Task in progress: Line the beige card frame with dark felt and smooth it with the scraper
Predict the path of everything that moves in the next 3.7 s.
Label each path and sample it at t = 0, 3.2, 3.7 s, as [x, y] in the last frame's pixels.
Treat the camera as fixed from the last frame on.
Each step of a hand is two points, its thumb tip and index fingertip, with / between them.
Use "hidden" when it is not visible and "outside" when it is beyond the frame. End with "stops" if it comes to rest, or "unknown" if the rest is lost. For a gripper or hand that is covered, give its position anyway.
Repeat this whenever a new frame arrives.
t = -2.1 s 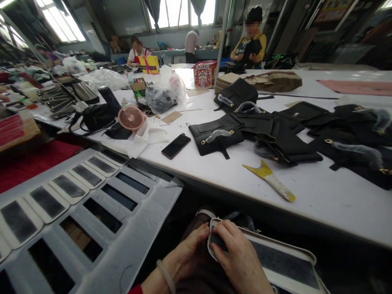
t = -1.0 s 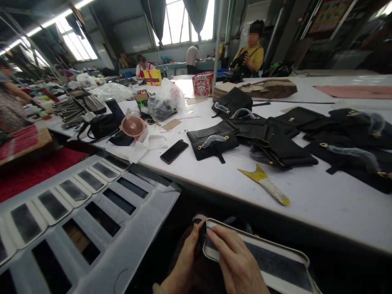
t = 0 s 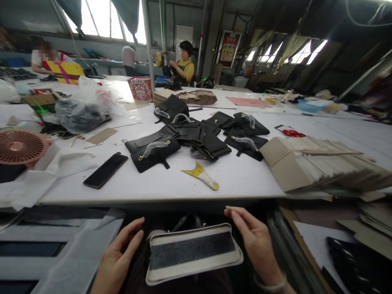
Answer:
left hand: [143, 231]/[143, 221] [213, 230]/[220, 231] [212, 233]/[217, 238]

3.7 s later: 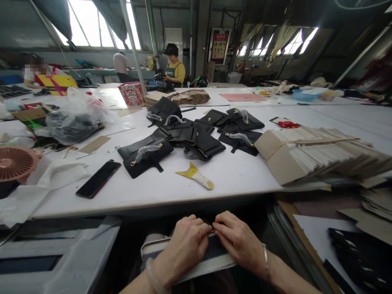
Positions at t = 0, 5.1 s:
beige card frame with dark felt: [191, 253] [167, 266]
right hand: [219, 230]/[211, 233] [152, 242]/[152, 242]

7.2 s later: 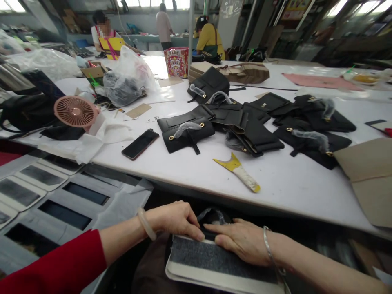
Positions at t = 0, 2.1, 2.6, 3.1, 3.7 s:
left hand: [202, 240]/[199, 238] [266, 283]/[261, 275] [270, 283]/[265, 277] [270, 292]/[264, 280] [250, 285]/[252, 288]

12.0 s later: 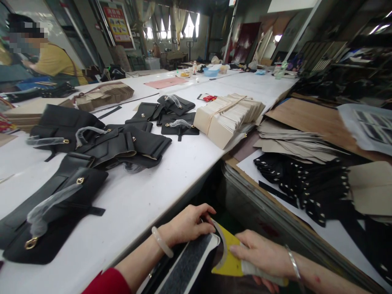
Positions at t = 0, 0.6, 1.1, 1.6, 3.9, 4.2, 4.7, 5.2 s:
beige card frame with dark felt: [189, 265] [188, 262] [189, 260] [187, 257] [179, 272] [177, 275] [179, 281] [186, 274]
yellow forked scraper: [239, 260] [236, 257] [234, 260] [228, 262] [224, 232] [221, 231] [240, 236] [206, 212]
left hand: [215, 231]/[217, 217] [216, 238]/[219, 222] [215, 234]/[218, 222] [214, 233]/[219, 225] [195, 225]/[202, 221] [195, 220]/[202, 217] [198, 224]/[203, 224] [199, 225]/[205, 235]
right hand: [231, 248]/[234, 258] [228, 245]/[232, 257] [226, 247]/[228, 257] [217, 247]/[224, 265] [213, 231]/[207, 226] [212, 229]/[207, 219] [230, 228]/[227, 251] [203, 214]/[197, 220]

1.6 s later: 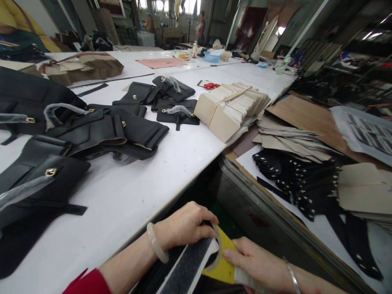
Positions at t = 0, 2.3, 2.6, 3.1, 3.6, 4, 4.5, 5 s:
beige card frame with dark felt: [189, 265] [178, 281] [176, 285] [179, 293] [186, 282] [188, 289] [190, 279] [193, 283]
yellow forked scraper: [232, 265] [226, 233] [224, 232] [247, 240] [207, 210] [237, 233] [210, 217] [212, 215]
left hand: [220, 238]/[224, 227] [199, 228]/[204, 222] [198, 223]/[204, 217] [202, 228]/[205, 224] [203, 229]/[208, 237] [200, 229]/[203, 222] [198, 231]/[196, 204] [201, 230]/[205, 228]
right hand: [220, 250]/[226, 268] [217, 233]/[207, 225] [215, 231]/[207, 218] [238, 232]/[231, 254] [205, 214]/[196, 218] [225, 228]/[228, 236] [192, 205]/[204, 204] [191, 206]/[204, 205]

